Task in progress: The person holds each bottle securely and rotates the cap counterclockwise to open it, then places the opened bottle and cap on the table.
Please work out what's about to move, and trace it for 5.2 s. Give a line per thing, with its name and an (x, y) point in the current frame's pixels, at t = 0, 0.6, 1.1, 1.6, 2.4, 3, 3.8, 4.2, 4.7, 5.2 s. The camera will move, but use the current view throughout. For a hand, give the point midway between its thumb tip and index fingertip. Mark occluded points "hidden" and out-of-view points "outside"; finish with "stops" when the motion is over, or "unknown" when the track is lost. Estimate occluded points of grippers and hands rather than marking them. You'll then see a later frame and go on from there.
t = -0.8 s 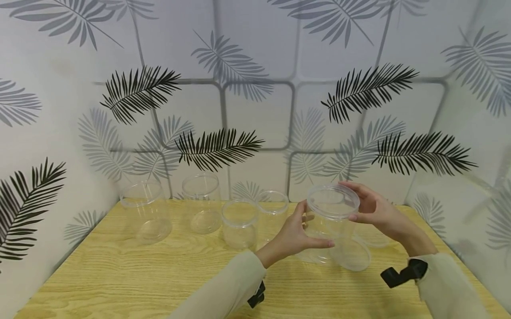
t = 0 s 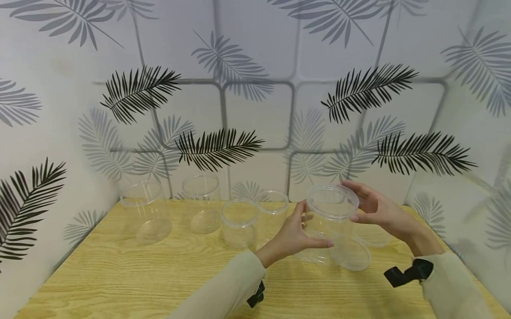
large clear plastic jar: (326, 230) (326, 230) (326, 231) (326, 230) (326, 231) (326, 230) (326, 233) (325, 237) (319, 248) (319, 261)
clear round plastic lid: (333, 202) (333, 201) (335, 203) (333, 201) (334, 202) (333, 201) (336, 195) (349, 175) (348, 180) (334, 191)
left hand: (320, 214) (320, 214) (320, 216) (320, 214) (321, 215) (321, 214) (319, 219) (317, 224) (312, 230) (308, 242)
right hand: (340, 195) (337, 195) (341, 194) (339, 196) (339, 194) (337, 196) (337, 187) (349, 174) (348, 177) (333, 187)

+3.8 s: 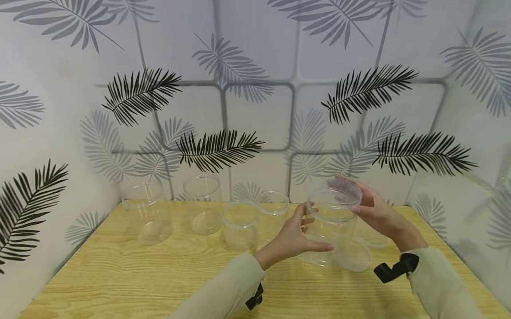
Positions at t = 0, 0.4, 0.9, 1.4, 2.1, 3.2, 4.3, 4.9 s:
large clear plastic jar: (327, 233) (325, 237) (320, 249) (319, 261) (318, 264) (315, 260) stops
clear round plastic lid: (336, 195) (349, 175) (348, 181) (334, 192) (318, 204) (312, 213) stops
left hand: (320, 219) (318, 224) (312, 230) (309, 243) (307, 248) (304, 243) (303, 239) (304, 227)
right hand: (337, 188) (349, 174) (348, 177) (333, 188) (312, 197) (307, 202) (308, 204) (314, 192)

